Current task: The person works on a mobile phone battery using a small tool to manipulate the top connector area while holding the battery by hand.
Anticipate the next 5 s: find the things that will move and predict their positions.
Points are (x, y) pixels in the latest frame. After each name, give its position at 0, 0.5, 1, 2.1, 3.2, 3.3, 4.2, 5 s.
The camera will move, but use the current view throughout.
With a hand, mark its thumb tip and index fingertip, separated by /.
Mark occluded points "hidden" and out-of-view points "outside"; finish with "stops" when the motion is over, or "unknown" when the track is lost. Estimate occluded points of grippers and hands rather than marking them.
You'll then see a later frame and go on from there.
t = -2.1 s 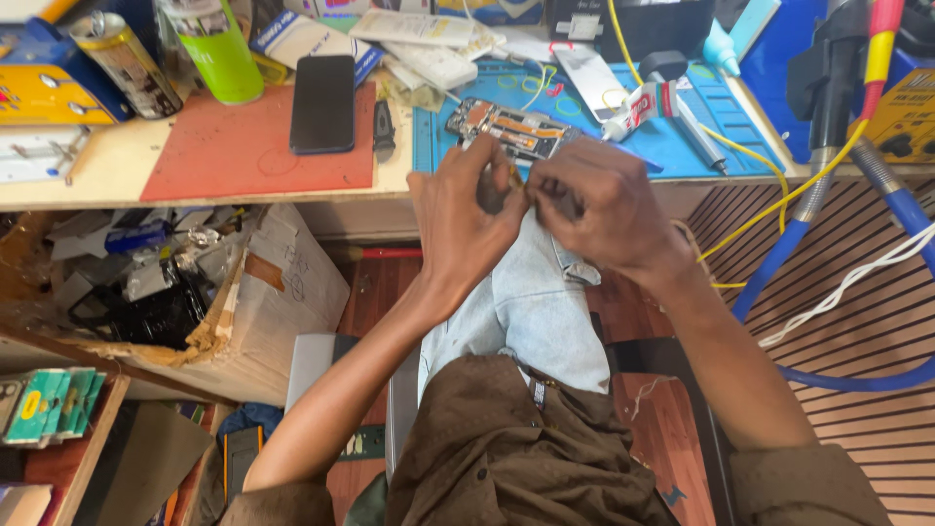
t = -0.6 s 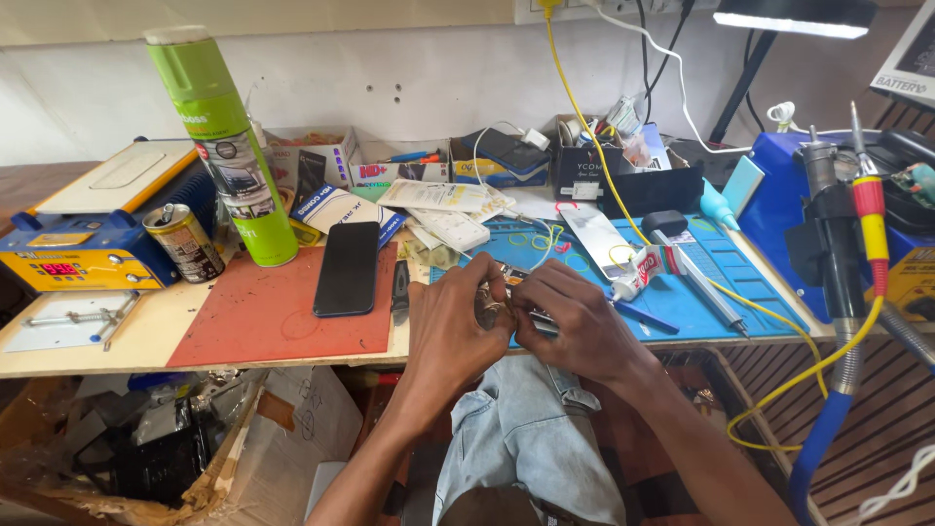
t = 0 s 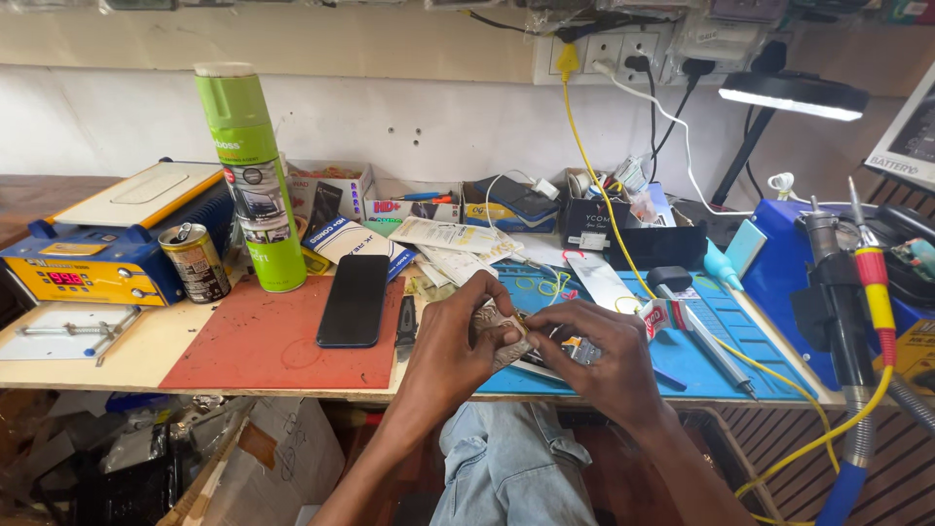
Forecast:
silver phone battery with yellow tape: (504, 336) (510, 340) (510, 336) (522, 343) (504, 347) (504, 348) (506, 332) (513, 324)
left hand: (515, 327)/(503, 306) (531, 350)/(516, 322) (530, 341)/(512, 327) (550, 342)/(541, 319) (539, 348)/(526, 333) (536, 347)/(526, 333) (535, 335)/(526, 317) (531, 327)/(528, 309)
right hand: (537, 340)/(536, 322) (548, 345)/(542, 325) (537, 347)/(543, 327) (560, 333)/(557, 326) (545, 349)/(552, 330) (542, 348)/(549, 328) (556, 328)/(557, 322) (562, 326)/(547, 322)

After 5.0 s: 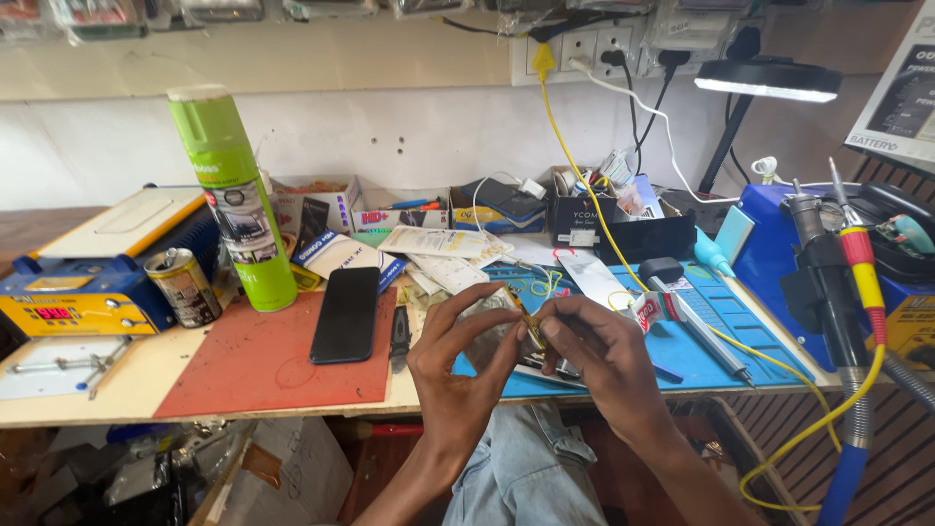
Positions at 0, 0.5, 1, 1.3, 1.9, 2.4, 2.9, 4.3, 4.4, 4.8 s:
silver phone battery with yellow tape: (501, 327) (496, 342) (490, 347) (488, 352) (506, 360) (504, 353) (493, 352) (523, 374) (522, 369) (528, 377)
silver precision craft knife: hidden hidden hidden hidden hidden hidden hidden (678, 329) (681, 330) (654, 363)
left hand: (518, 329)/(514, 311) (520, 342)/(512, 320) (518, 344)/(503, 328) (516, 342)/(501, 326) (518, 345)/(513, 312) (501, 336)/(501, 316) (493, 320)/(489, 296) (516, 334)/(511, 315) (514, 334)/(506, 316) (524, 343)/(511, 321)
right hand: (550, 326)/(536, 323) (535, 343)/(537, 329) (526, 345)/(533, 325) (532, 334)/(537, 322) (547, 344)/(547, 313) (588, 303)/(578, 286) (766, 316)/(749, 302) (624, 325)/(628, 311) (617, 337)/(642, 321) (579, 346)/(598, 332)

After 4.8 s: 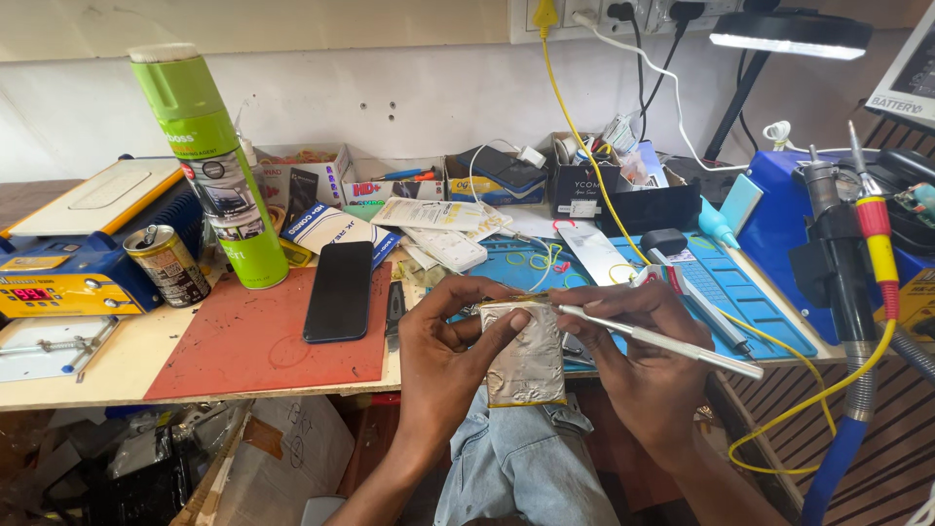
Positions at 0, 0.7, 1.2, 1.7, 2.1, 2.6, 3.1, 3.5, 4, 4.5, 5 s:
silver precision craft knife: (654, 339) (650, 352) (652, 364) (656, 365) (657, 363) (655, 361) (654, 358) (754, 270) (643, 240) (643, 266) (643, 266)
left hand: (519, 319)/(506, 296) (528, 328)/(522, 301) (531, 339)/(526, 316) (533, 340)/(531, 316) (533, 342)/(534, 316) (536, 344)/(534, 313) (536, 345)/(534, 311) (530, 336)/(470, 226) (534, 339)/(509, 252) (533, 347)/(512, 259) (489, 353)/(522, 265)
right hand: (576, 321)/(597, 307) (563, 329)/(592, 315) (552, 336)/(567, 322) (555, 330)/(576, 323) (559, 321)/(582, 323) (560, 317)/(585, 318) (560, 310)/(584, 313) (650, 239)/(672, 234) (644, 278)/(658, 249) (555, 348)/(554, 329) (547, 360)/(549, 345)

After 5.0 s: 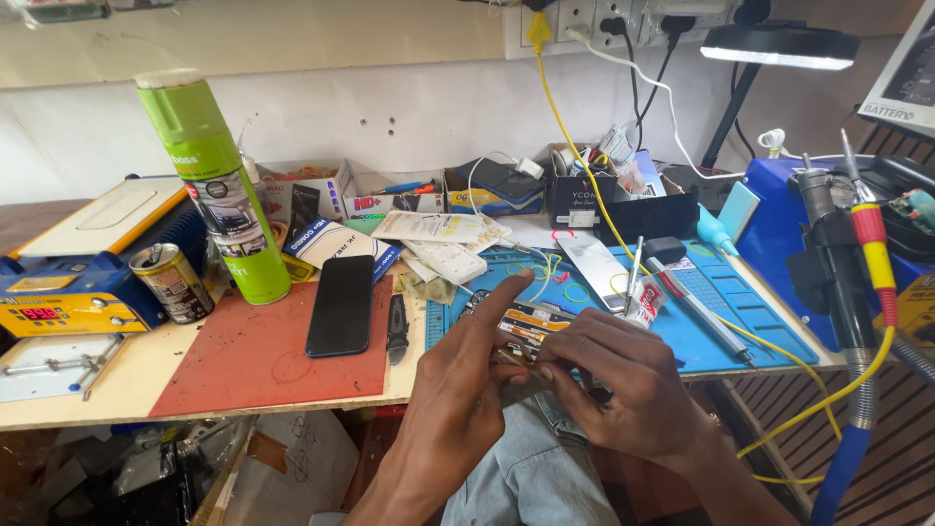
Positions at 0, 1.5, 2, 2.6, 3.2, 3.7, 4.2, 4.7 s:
silver phone battery with yellow tape: (522, 368) (511, 350) (507, 356) (509, 349) (515, 353) (510, 370) (524, 356) (506, 351)
left hand: (488, 364)/(519, 277) (521, 348)/(514, 305) (530, 361)/(522, 312) (541, 361)/(526, 311) (535, 351)/(512, 313) (524, 368)/(506, 330) (536, 366)/(526, 326) (526, 347)/(507, 314)
right hand: (546, 370)/(548, 355) (549, 350)/(552, 329) (547, 353)/(551, 337) (557, 347)/(570, 335) (562, 339)/(565, 330) (549, 358)/(552, 340) (558, 347)/(562, 335) (557, 347)/(557, 330)

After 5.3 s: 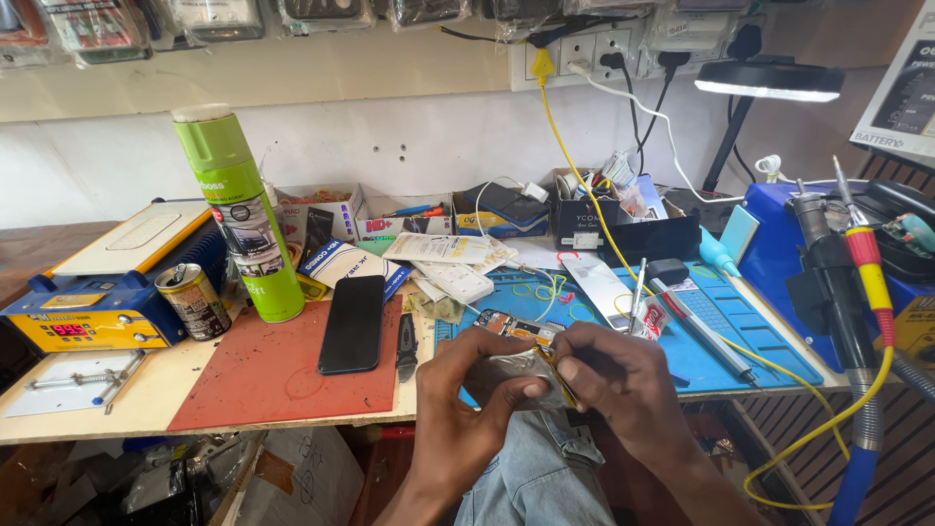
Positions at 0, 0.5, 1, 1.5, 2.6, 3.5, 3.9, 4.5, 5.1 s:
silver phone battery with yellow tape: (522, 378) (518, 378) (521, 391) (512, 377) (525, 399) (516, 414) (512, 401) stops
left hand: (535, 378)/(523, 350) (536, 378)/(519, 349) (542, 392)/(527, 355) (544, 381)/(512, 327) (530, 366)/(528, 361) (524, 379)/(523, 375) (520, 380)/(517, 371) (523, 384)/(514, 367) (528, 399)/(518, 373)
right hand: (564, 365)/(559, 360) (564, 371)/(556, 360) (574, 369)/(556, 369) (571, 381)/(566, 380) (556, 379)/(562, 361) (537, 389)/(548, 383) (533, 389)/(542, 376) (537, 380)/(540, 368) (539, 391)/(549, 383)

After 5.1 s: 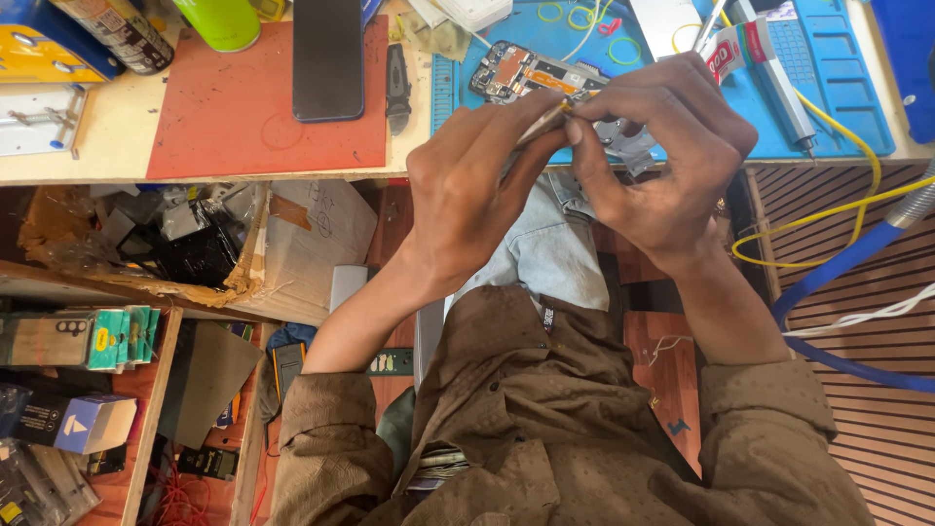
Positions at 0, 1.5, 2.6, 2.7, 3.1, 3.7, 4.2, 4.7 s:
silver phone battery with yellow tape: (538, 131) (822, 178) outside hidden (500, 163) (461, 19) (472, 39) (493, 86)
left hand: (555, 133)/(547, 92) outside unknown
right hand: (575, 122)/(593, 109) (692, 41)/(685, 22) (744, 110)/(724, 64) (748, 115)/(727, 65) (609, 104)/(585, 64) (746, 338)/(814, 114) (523, 171)/outside (561, 95)/outside

